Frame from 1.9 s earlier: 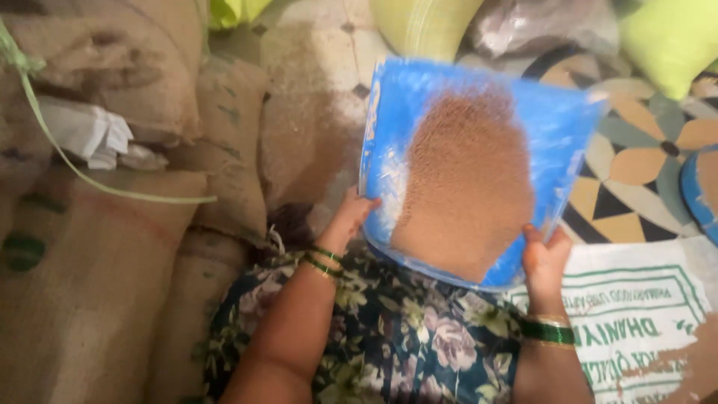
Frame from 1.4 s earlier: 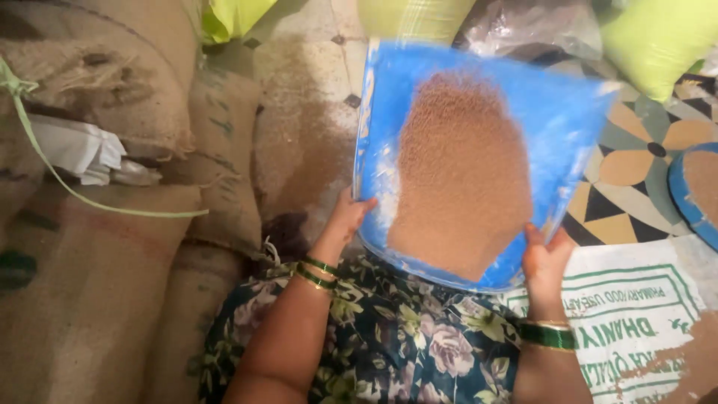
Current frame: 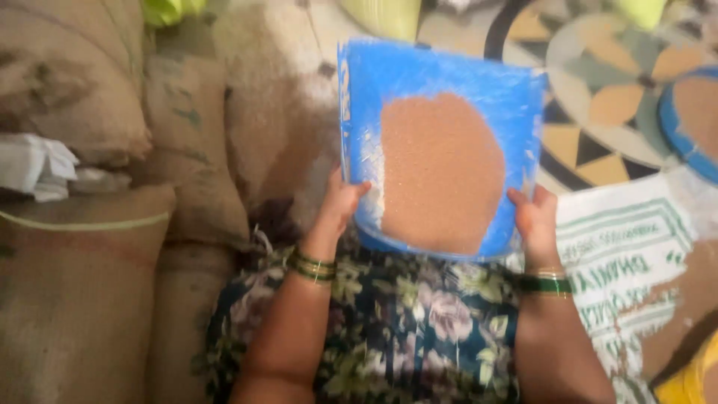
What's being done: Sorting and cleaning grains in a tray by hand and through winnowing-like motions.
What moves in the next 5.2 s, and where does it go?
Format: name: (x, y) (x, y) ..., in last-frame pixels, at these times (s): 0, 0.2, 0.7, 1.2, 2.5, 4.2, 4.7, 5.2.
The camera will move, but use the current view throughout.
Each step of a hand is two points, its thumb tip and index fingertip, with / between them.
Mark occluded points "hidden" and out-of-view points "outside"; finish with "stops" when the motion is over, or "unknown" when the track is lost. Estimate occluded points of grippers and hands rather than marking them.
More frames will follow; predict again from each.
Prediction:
blue woven winnowing tray: (440, 155) (447, 130) (460, 118) (455, 123) (423, 183) outside outside outside
left hand: (371, 183)/(366, 162) (358, 174)/(356, 160) (360, 175)/(356, 153) (361, 176)/(360, 158) (352, 203)/(351, 200) (317, 186)/(320, 192) unknown
right hand: (507, 192)/(502, 185) (519, 181)/(519, 174) (522, 183)/(524, 170) (518, 183)/(519, 170) (488, 205)/(487, 200) outside unknown

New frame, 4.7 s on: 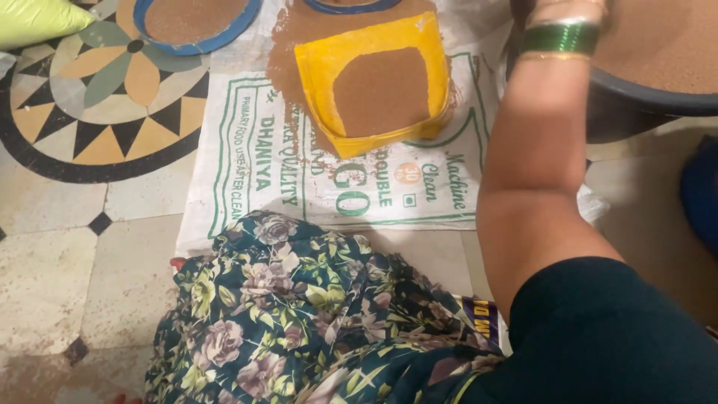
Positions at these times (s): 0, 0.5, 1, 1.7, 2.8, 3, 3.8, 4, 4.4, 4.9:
blue woven winnowing tray: (396, 36) (394, 26) (168, 291) (177, 341) (210, 350) (239, 337) (182, 352) (180, 348) (181, 349) (177, 356)
yellow winnowing tray: (376, 83) (376, 83) (376, 83) (375, 87) outside outside (173, 165) (319, 107) (336, 119) (336, 119)
white sack with green print: (376, 157) (376, 157) (376, 157) (376, 157) (376, 157) (376, 157) (376, 157) (376, 157) (398, 156) (328, 125)

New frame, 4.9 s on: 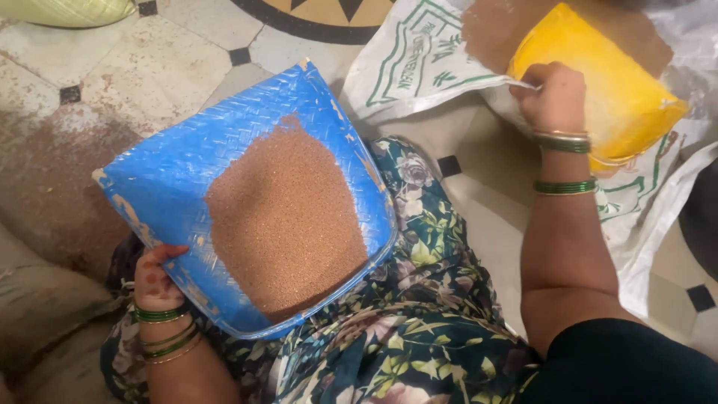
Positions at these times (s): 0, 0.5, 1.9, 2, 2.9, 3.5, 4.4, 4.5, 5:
blue woven winnowing tray: (256, 204) (280, 197) (138, 24) (212, 133) (202, 111) (208, 118) (219, 114) (227, 126) (219, 113)
white sack with green print: (538, 95) (492, 120) (317, 97) stops
left hand: (171, 254)/(179, 240) (173, 273)/(185, 248) (69, 177)/(73, 175) (149, 198)/(161, 205) (166, 188)/(170, 186) (170, 185)/(159, 180) (182, 182)/(181, 187) (180, 191)/(178, 186) (179, 189)/(178, 180)
right hand: (511, 88)/(522, 84) (454, 153)/(456, 150) (262, 62)/(253, 41) (271, 100)/(264, 90) (270, 96)/(266, 87) (271, 106)/(264, 96) (282, 96)/(280, 88) (283, 106)/(281, 100) (278, 99)/(276, 91)

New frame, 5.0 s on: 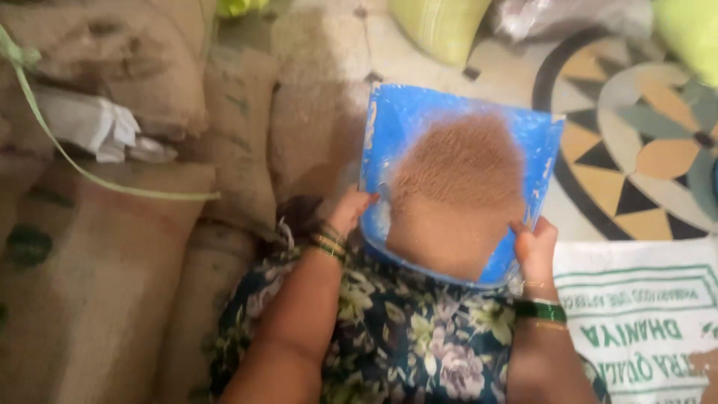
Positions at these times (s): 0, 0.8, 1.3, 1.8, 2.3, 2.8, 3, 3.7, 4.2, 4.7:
blue woven winnowing tray: (455, 182) (460, 196) (460, 206) (455, 222) (454, 212) (471, 191) (466, 208) (491, 174) (498, 169) (467, 197)
left hand: (368, 194)/(373, 187) (374, 203)/(381, 195) (385, 206)/(383, 207) (379, 219)/(381, 218) (384, 210)/(385, 206) (392, 199)/(388, 191) (391, 211)/(390, 208) (419, 188)/(405, 153) (403, 190)/(402, 175) (391, 207)/(392, 201)
right hand: (513, 221)/(516, 213) (523, 231)/(523, 224) (520, 237)/(518, 230) (528, 241)/(522, 251) (528, 235)/(523, 239) (555, 224)/(548, 237) (546, 232)/(541, 251) (547, 233)/(547, 223) (568, 227)/(570, 214) (535, 237)/(533, 229)

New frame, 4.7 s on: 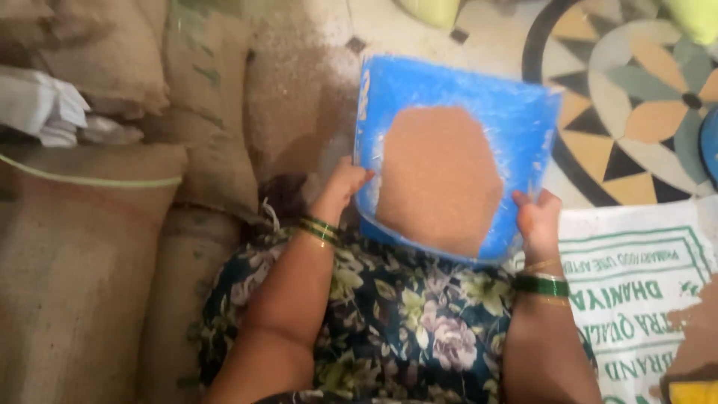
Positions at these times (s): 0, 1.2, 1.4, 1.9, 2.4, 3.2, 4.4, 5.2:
blue woven winnowing tray: (449, 159) (467, 143) (489, 114) (508, 99) (471, 146) (448, 162) (447, 166) (452, 156)
left hand: (373, 174)/(374, 168) (375, 163)/(380, 159) (381, 148)/(381, 138) (385, 142)/(385, 127) (398, 167)/(395, 155) (370, 177)/(357, 167) (366, 177)/(367, 167) (378, 168)/(368, 152)
right hand: (514, 194)/(513, 188) (534, 186)/(536, 175) (549, 182)/(553, 173) (573, 177)/(582, 157) (528, 197)/(528, 193) (518, 194)/(521, 191) (509, 195)/(509, 188) (523, 198)/(522, 194)

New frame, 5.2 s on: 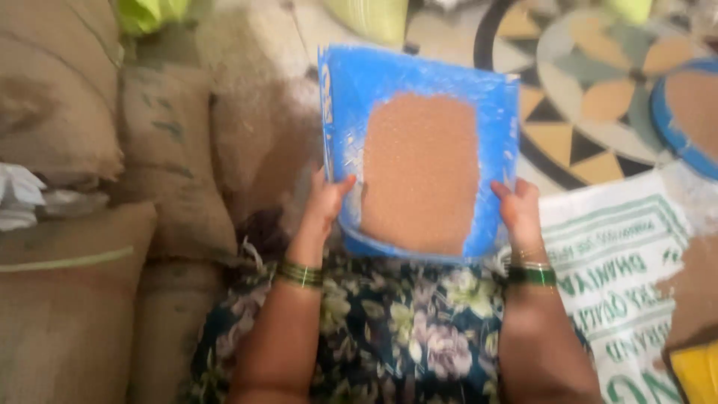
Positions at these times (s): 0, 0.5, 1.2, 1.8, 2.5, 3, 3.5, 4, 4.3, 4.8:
blue woven winnowing tray: (420, 155) (411, 173) (432, 136) (418, 149) (418, 183) (418, 176) (421, 179) (461, 266) (465, 262) (472, 265)
left hand: (351, 177)/(338, 163) (347, 189)/(349, 185) (331, 165)/(337, 161) (331, 157)/(344, 154) (336, 176)/(350, 182) (334, 168)/(350, 169) (335, 177)/(355, 186) (373, 213)/(375, 204) (376, 218)/(379, 191) (385, 216)/(384, 186)
right hand: (494, 184)/(492, 180) (482, 193)/(481, 192) (513, 171)/(510, 162) (500, 182)/(499, 178) (487, 205)/(485, 203) (494, 197)/(506, 191) (496, 199)/(494, 199) (551, 312)/(555, 314) (520, 280)/(520, 264) (434, 287)/(418, 272)

